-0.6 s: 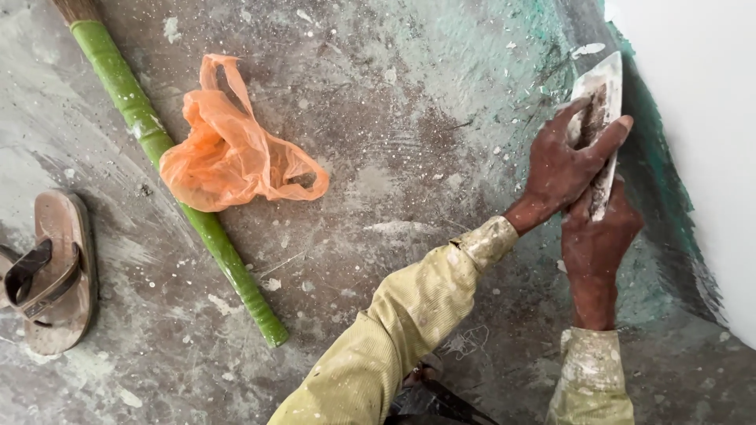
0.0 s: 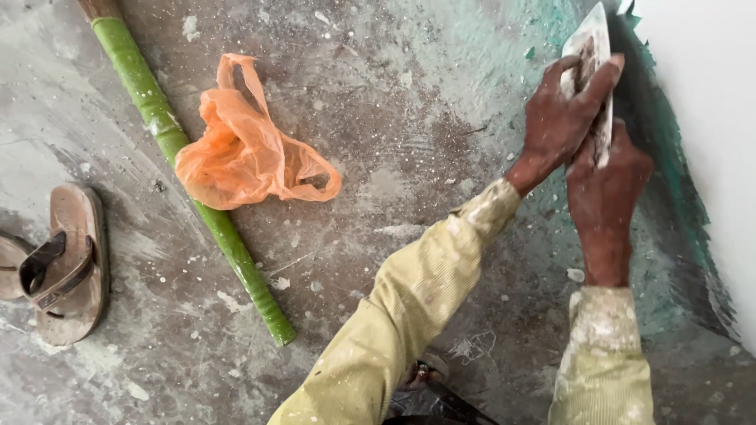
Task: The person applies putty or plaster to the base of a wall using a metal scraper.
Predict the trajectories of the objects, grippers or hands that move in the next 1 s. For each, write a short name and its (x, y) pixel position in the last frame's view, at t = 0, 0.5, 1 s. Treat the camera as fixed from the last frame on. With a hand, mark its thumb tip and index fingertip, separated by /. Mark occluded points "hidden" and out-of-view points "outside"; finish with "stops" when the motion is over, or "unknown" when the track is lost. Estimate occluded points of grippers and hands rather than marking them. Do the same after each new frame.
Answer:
plaster-covered metal scraper trowel: (591, 68) (614, 240) (616, 177)
left hand: (612, 72)/(577, 64) (624, 91)/(632, 35) (399, 103)/(410, 85)
right hand: (589, 130)/(591, 128) (614, 287)/(616, 281) (623, 233)/(622, 228)

